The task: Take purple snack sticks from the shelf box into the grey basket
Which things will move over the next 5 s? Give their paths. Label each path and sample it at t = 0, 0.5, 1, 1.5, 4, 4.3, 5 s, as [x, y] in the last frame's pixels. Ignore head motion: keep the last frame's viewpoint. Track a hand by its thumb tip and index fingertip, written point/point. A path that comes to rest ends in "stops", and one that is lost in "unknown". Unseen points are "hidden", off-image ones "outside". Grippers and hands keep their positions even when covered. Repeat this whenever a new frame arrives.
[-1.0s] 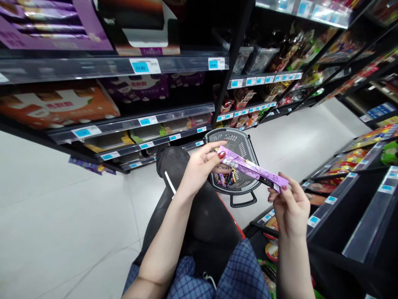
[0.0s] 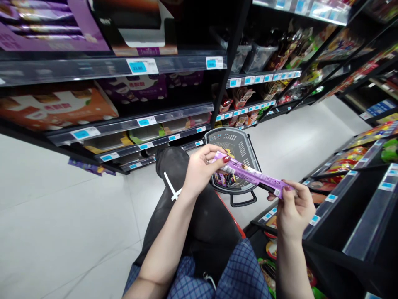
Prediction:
purple snack stick: [251, 174] [249, 183] [248, 209] [263, 195] hidden hidden hidden
left hand: [230, 158]/[225, 154] [232, 180]/[234, 167] [257, 221]/[254, 223] [258, 212]/[252, 213] outside [58, 2]/outside outside
right hand: [284, 186]/[284, 183] [267, 186]/[270, 183] [264, 197]/[263, 190] [272, 182]/[278, 180] unknown

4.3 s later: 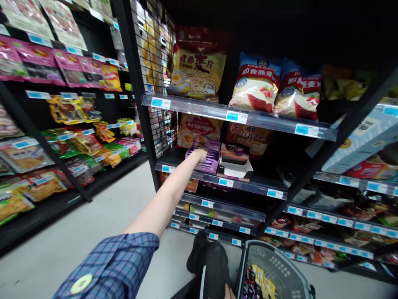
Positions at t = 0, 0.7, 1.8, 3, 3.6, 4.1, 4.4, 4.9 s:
purple snack stick: hidden [207, 161] outside outside outside outside outside outside
left hand: [209, 158]/[208, 154] [214, 153]/[219, 160] outside outside outside outside stops

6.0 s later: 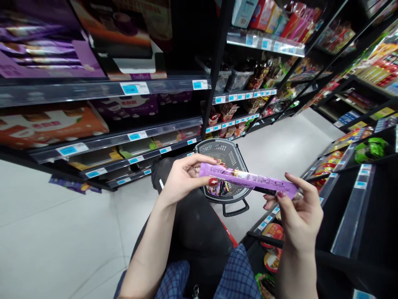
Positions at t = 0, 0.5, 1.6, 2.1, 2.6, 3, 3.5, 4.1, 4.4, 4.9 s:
purple snack stick: [248, 179] [247, 187] [259, 173] [237, 179] [234, 179] [257, 163] [258, 170] [270, 169] [266, 171] [229, 177]
left hand: [217, 180]/[215, 163] [216, 187]/[210, 182] [259, 207]/[254, 197] [249, 188]/[235, 171] [240, 182]/[233, 171] [251, 187]/[251, 188] [245, 185]/[258, 194] [255, 199]/[251, 195] [250, 194]/[247, 187] [223, 178]/[221, 175]
right hand: [277, 192]/[287, 175] [276, 197]/[279, 199] [269, 155]/[264, 154] [237, 162]/[234, 165] [237, 163]/[232, 165] [268, 148]/[265, 150] [273, 151]/[269, 150] [282, 166]/[272, 157] [278, 164]/[275, 159] [242, 175]/[241, 173]

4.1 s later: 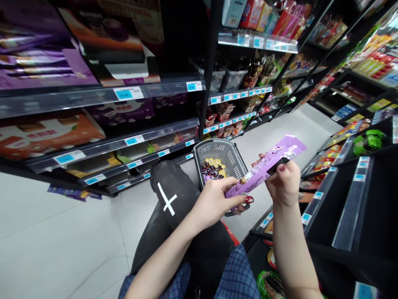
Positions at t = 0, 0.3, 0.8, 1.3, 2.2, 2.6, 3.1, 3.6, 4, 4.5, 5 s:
purple snack stick: [265, 168] [261, 170] [225, 177] [226, 175] [233, 176] [234, 179] [231, 185] [229, 185] [228, 186] [232, 179] [235, 175]
left hand: [251, 198]/[247, 195] [246, 193]/[243, 187] [219, 179]/[217, 176] [206, 175]/[207, 175] [211, 182]/[210, 171] [209, 178]/[217, 174] [208, 187]/[223, 186] [211, 187]/[221, 188] [211, 189]/[219, 189] [220, 180]/[206, 172] [219, 172]/[213, 159]
right hand: [276, 164]/[266, 155] [273, 162]/[270, 157] [239, 175]/[238, 173] [247, 173]/[244, 172] [259, 178]/[258, 172] [256, 186]/[261, 181] [255, 190]/[253, 186] [244, 192]/[243, 191] [256, 187]/[249, 191] [246, 186]/[252, 192] [248, 183]/[265, 191]

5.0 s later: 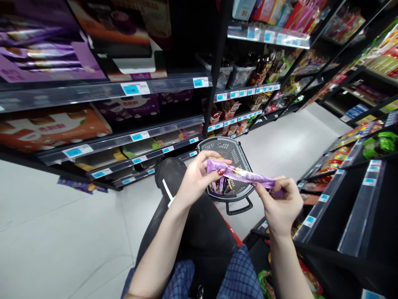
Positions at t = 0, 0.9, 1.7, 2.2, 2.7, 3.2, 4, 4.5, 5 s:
purple snack stick: [243, 175] [217, 177] [213, 176] [213, 178] [224, 188] [226, 182] [227, 196] [230, 186] [230, 186]
left hand: [226, 171]/[221, 158] [208, 156]/[212, 150] [203, 151]/[204, 158] [205, 156]/[203, 167] [230, 171]/[226, 181] [229, 172]/[228, 177] [232, 168]/[226, 179] [231, 166]/[235, 169] [225, 161]/[219, 165]
right hand: [256, 183]/[274, 193] [221, 197]/[217, 195] [220, 196]/[216, 192] [217, 197]/[218, 193] [235, 165]/[231, 172] [238, 168]/[238, 176] [239, 165]/[238, 173] [238, 164]/[237, 171] [226, 179]/[225, 179]

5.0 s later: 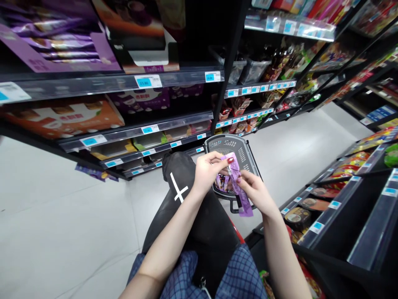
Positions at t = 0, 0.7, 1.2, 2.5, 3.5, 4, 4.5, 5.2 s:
purple snack stick: [238, 184] [226, 166] [246, 174] [283, 176] [246, 171] [243, 173] [240, 173] [270, 183]
left hand: [235, 159]/[228, 162] [207, 145]/[202, 149] [227, 176]/[231, 160] [255, 203]/[261, 202] [222, 159]/[219, 152] [230, 159]/[228, 154] [235, 164]/[231, 158] [250, 200]/[258, 189]
right hand: [234, 178]/[233, 177] [240, 191]/[236, 188] [278, 178]/[274, 176] [312, 160]/[315, 150] [272, 184]/[280, 178] [255, 183]/[257, 179] [250, 184]/[251, 181] [283, 172]/[290, 156]

